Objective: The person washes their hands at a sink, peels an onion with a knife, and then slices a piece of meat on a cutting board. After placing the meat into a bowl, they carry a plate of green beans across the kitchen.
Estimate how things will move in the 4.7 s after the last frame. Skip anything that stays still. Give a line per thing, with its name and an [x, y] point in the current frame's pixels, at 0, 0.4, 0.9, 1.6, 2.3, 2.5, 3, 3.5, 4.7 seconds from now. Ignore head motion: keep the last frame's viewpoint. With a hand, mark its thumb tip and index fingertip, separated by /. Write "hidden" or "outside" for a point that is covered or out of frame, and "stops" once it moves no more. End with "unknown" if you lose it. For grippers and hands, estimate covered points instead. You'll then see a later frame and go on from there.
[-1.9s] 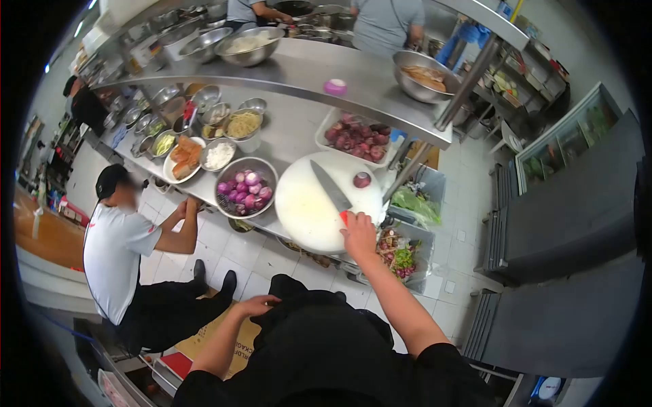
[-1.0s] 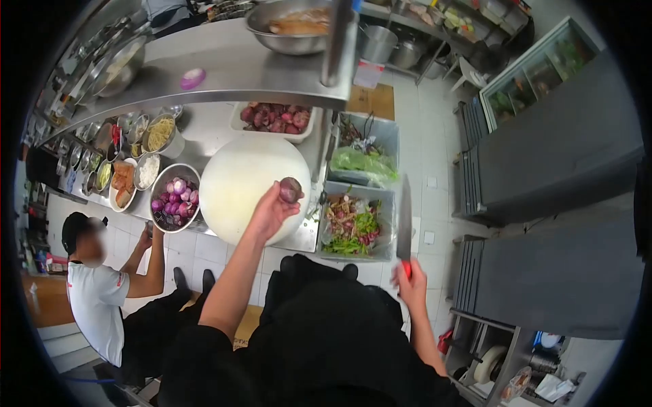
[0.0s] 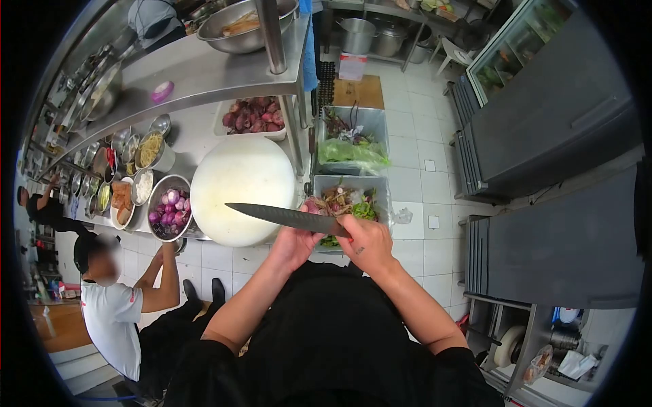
red-handled chef's knife: [297, 219] [293, 222] [311, 226] [374, 217] [337, 191] [344, 189] [352, 194] [334, 205] [311, 212]
small red onion: [309, 211] [304, 213] [310, 213] [319, 212] [316, 197] [325, 206] [333, 218] [329, 228] [337, 203]
left hand: [301, 207]/[314, 203] [297, 209]/[311, 206] [307, 216]/[320, 211] [302, 206]/[322, 205] [296, 193]/[320, 188] [307, 206]/[328, 194] [318, 226]/[338, 201] [319, 240]/[334, 208] [315, 199]/[339, 195]
right hand: [342, 232]/[347, 226] [340, 235]/[344, 229] [353, 239]/[355, 231] [383, 244]/[387, 244] [346, 235]/[354, 235] [351, 236]/[359, 237] [359, 243]/[367, 242] [359, 254]/[370, 253] [345, 252]/[355, 203]

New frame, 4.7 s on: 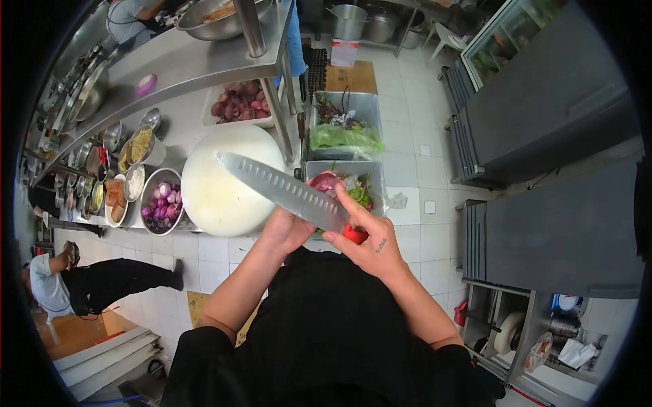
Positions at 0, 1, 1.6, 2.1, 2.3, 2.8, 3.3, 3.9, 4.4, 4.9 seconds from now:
red-handled chef's knife: [294, 196] [286, 203] [312, 176] [300, 187] [328, 179] [314, 174] [309, 184] [308, 184] [330, 179] [373, 179]
small red onion: [325, 187] [318, 196] [319, 202] [302, 198] [294, 195] [324, 183] stops
left hand: [301, 184]/[327, 179] [300, 193]/[326, 186] [305, 197]/[323, 185] [285, 191]/[310, 184] [275, 185]/[302, 185] [305, 175]/[320, 170] [309, 172]/[325, 169] [311, 180]/[322, 171] [310, 175]/[325, 165] [300, 172]/[324, 164]
right hand: [332, 237]/[341, 185] [325, 241]/[328, 191] [338, 222]/[342, 187] [315, 219]/[317, 189] [327, 201]/[333, 179] [346, 201]/[342, 170] [341, 216]/[347, 175] [342, 215]/[341, 180] [352, 206]/[355, 170] [373, 182]/[377, 161]

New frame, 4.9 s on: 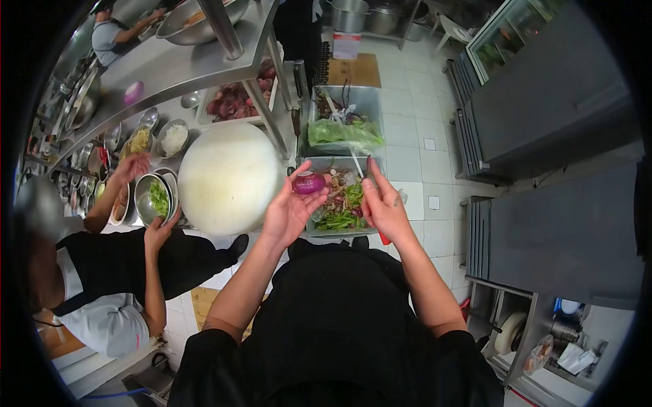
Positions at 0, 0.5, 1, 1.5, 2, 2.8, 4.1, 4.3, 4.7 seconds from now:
red-handled chef's knife: [363, 180] [291, 174] [325, 160] [290, 177] [328, 160] [334, 165] [288, 187] [318, 175] [314, 180]
left hand: [286, 174]/[312, 165] [300, 179]/[313, 171] [294, 181]/[314, 178] [299, 186]/[313, 177] [292, 183]/[312, 177] [294, 186]/[312, 176] [296, 190]/[302, 170] [292, 192]/[305, 172] [286, 186]/[304, 175]
right hand: [362, 183]/[368, 160] [322, 209]/[339, 162] [337, 194]/[341, 166] [322, 212]/[323, 171] [340, 197]/[346, 164] [343, 183]/[336, 168] [322, 219]/[321, 182] [335, 196]/[329, 180] [329, 206]/[339, 174]

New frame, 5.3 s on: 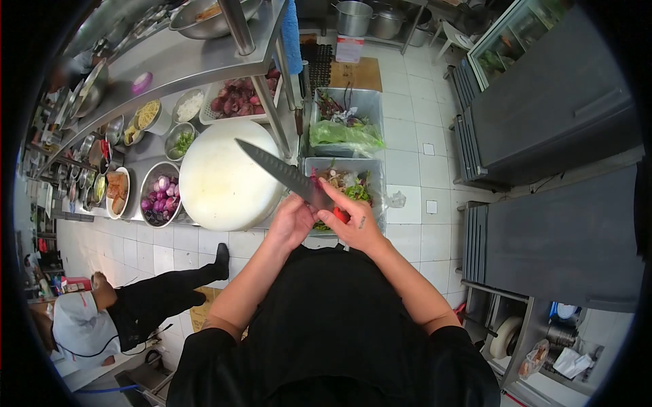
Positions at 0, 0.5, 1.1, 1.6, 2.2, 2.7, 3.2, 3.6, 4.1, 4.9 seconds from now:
red-handled chef's knife: [294, 180] [291, 183] [319, 179] [294, 180] [334, 188] [348, 160] [290, 180] [334, 171] [292, 176] [354, 175]
small red onion: [313, 186] [312, 185] [309, 190] [310, 185] [305, 176] [301, 179] [298, 185] [296, 185] [310, 179] [169, 184]
left hand: [301, 188]/[316, 182] [302, 191]/[316, 183] [291, 184]/[315, 180] [296, 185]/[312, 174] [290, 175]/[304, 166] [290, 177]/[302, 167] [303, 192]/[296, 170] [285, 185]/[295, 170] [297, 184]/[310, 176] [162, 185]/[169, 180]
right hand: [322, 216]/[326, 178] [323, 218]/[326, 181] [335, 204]/[338, 176] [324, 213]/[321, 191] [337, 195]/[338, 170] [352, 173]/[344, 164] [318, 210]/[316, 182] [340, 186]/[340, 173] [316, 209]/[321, 173] [360, 185]/[354, 180]

